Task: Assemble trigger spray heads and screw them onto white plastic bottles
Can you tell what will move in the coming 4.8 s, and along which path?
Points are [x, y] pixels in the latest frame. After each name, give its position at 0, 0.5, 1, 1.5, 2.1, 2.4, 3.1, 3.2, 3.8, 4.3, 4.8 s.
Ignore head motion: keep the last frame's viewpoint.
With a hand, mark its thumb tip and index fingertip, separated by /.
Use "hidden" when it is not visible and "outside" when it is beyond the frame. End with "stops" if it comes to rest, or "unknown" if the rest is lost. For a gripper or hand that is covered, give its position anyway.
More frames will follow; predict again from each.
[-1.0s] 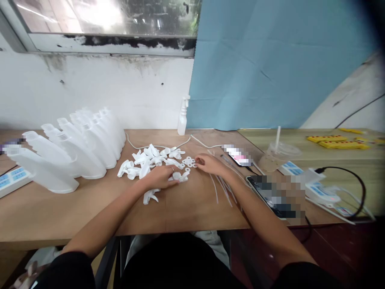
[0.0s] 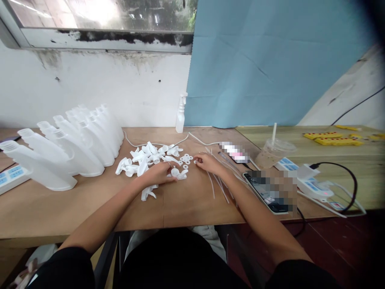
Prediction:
thin translucent dip tube: hidden hidden hidden hidden hidden hidden hidden hidden hidden [215, 177] [215, 159]
small white ring gasket: [195, 161] [191, 158] [175, 170] hidden hidden hidden hidden hidden hidden hidden hidden
left hand: [177, 180]/[179, 168] [178, 180]/[180, 167] [178, 180]/[176, 170] [177, 179]/[176, 165] [177, 180]/[171, 174] [176, 180]/[171, 175] [176, 178]/[171, 177] [176, 178]/[171, 176] [176, 179]/[176, 175] [177, 180]/[176, 174] [177, 181]/[176, 171]
right hand: [198, 163]/[192, 161] [193, 159]/[188, 157] [178, 176]/[174, 177] [177, 179]/[176, 176] [177, 178]/[175, 176] [177, 177]/[175, 176] [176, 176]/[176, 178] [176, 176]/[176, 177] [194, 158]/[192, 159] [204, 163]/[201, 159] [211, 146]/[207, 139]

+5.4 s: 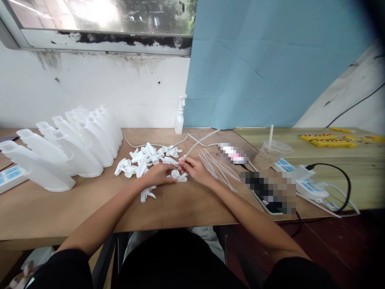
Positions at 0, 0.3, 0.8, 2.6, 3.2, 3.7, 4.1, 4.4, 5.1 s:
white trigger spray head: [179, 176] [179, 176] [178, 176] [206, 142] [206, 145] [204, 146] [196, 151] [204, 140] [185, 131]
white plastic bottle: [45, 169] [45, 169] [45, 169] [51, 163] [99, 166] [112, 166] [151, 165] [168, 160] [182, 167]
thin translucent dip tube: [199, 141] [194, 143] [176, 149] [167, 131] [169, 145] [170, 144] [184, 152] hidden hidden
left hand: [177, 182]/[177, 173] [177, 182]/[175, 174] [178, 182]/[172, 176] [75, 180]/[27, 157] [102, 177]/[95, 158] [112, 178]/[109, 158] [141, 176]/[147, 158] [162, 172]/[164, 151] [182, 162]/[172, 145]
right hand: [180, 163]/[179, 167] [178, 165]/[179, 171] [175, 170]/[176, 173] [211, 143]/[210, 143] [210, 145]/[211, 144] [207, 146]/[208, 146] [200, 150]/[198, 149] [206, 145]/[204, 142] [182, 141]/[179, 148]

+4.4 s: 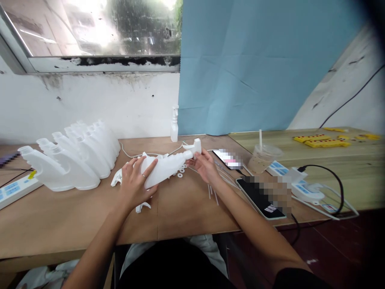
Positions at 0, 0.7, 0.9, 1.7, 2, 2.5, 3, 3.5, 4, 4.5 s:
white trigger spray head: [193, 149] [171, 141] [172, 141] [176, 143] [174, 143] [174, 145] stops
white plastic bottle: [161, 169] [173, 176] [173, 176] [173, 175] [172, 175] [171, 177] stops
left hand: [155, 180]/[156, 160] [173, 170]/[163, 154] [169, 147]/[161, 128] [170, 139]/[170, 138] [170, 139]/[170, 139] [170, 140]/[170, 140] stops
right hand: [195, 153]/[193, 150] [169, 151]/[169, 157] [169, 152]/[169, 154] [176, 153]/[171, 145] [173, 155]/[172, 146] [170, 155]/[176, 140] [169, 154]/[173, 140] [174, 151]/[169, 152] [169, 153]/[168, 153] [173, 155]/[167, 153]

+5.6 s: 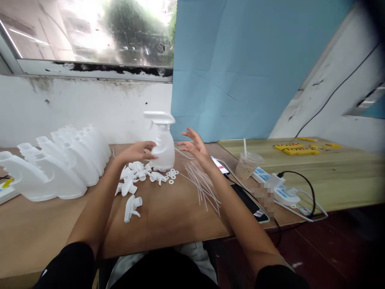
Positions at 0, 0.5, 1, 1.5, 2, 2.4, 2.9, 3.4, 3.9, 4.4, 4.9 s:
white plastic bottle: [162, 150] [156, 139] [159, 136] stops
white trigger spray head: [158, 177] [158, 177] [158, 177] [158, 177] [158, 177] [163, 182] [167, 189] stops
left hand: [157, 157]/[159, 149] [159, 141]/[153, 139] [165, 137]/[156, 135] [160, 137]/[157, 135] [161, 182]/[162, 177] [155, 191]/[163, 187] [163, 193]/[167, 188] [163, 190]/[165, 190] [161, 192]/[161, 187] stops
right hand: [187, 146]/[186, 131] [189, 169]/[188, 173] [183, 177]/[186, 176] [188, 175]/[185, 174] [176, 183]/[171, 183] [176, 186]/[171, 186] [176, 179]/[176, 181] [168, 187]/[163, 188] [167, 196]/[164, 187] [167, 193]/[163, 189] [167, 193]/[162, 190]

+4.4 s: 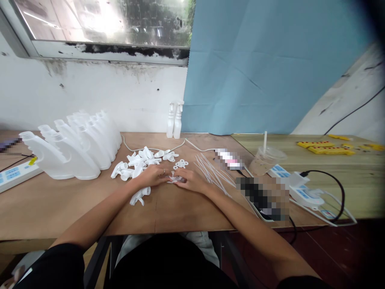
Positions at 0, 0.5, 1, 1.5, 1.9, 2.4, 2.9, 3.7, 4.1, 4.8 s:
white trigger spray head: [174, 178] [174, 179] [177, 178] [177, 178] [178, 179] [177, 178] [177, 178] [174, 177] [176, 164] [194, 148]
thin translucent dip tube: hidden hidden hidden [220, 174] [238, 149] [195, 142] [190, 147] [173, 150] [145, 149] [157, 139]
left hand: [172, 180]/[171, 177] [171, 180]/[170, 178] [170, 181]/[173, 176] [170, 181]/[173, 176] [172, 182]/[176, 173] [172, 182]/[177, 175] [172, 182]/[173, 178] [172, 182]/[170, 178] [172, 170]/[171, 163] [96, 156]/[67, 144]
right hand: [176, 182]/[173, 178] [176, 182]/[172, 179] [201, 159]/[199, 159] [211, 166]/[207, 163] [216, 145]/[214, 143] [179, 165]/[176, 170] [176, 169]/[174, 173] [172, 172]/[174, 176] [178, 168]/[177, 162] [197, 151]/[197, 151]

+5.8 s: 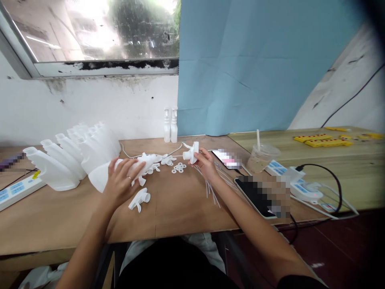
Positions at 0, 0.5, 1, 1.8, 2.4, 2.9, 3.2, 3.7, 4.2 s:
white trigger spray head: [191, 153] [192, 129] [177, 134] [163, 141] [161, 141] [163, 141] [162, 142] [169, 141] [177, 139]
white plastic bottle: [117, 172] [176, 158] [169, 171] [163, 174] [160, 173] [161, 175] [162, 175] [164, 175] [172, 172]
left hand: [136, 176]/[146, 163] [179, 167]/[182, 153] [170, 135]/[165, 127] [157, 141]/[150, 140] [156, 141]/[149, 143] [157, 140]/[151, 142] [143, 135]/[147, 132] [146, 168]/[150, 159] [166, 174]/[166, 167]
right hand: [194, 153]/[194, 152] [198, 128]/[186, 135] [179, 133]/[173, 144] [162, 151]/[165, 144] [161, 150]/[159, 145] [158, 151]/[159, 149] [157, 155]/[154, 153] [164, 153]/[159, 149] [169, 151]/[166, 145]

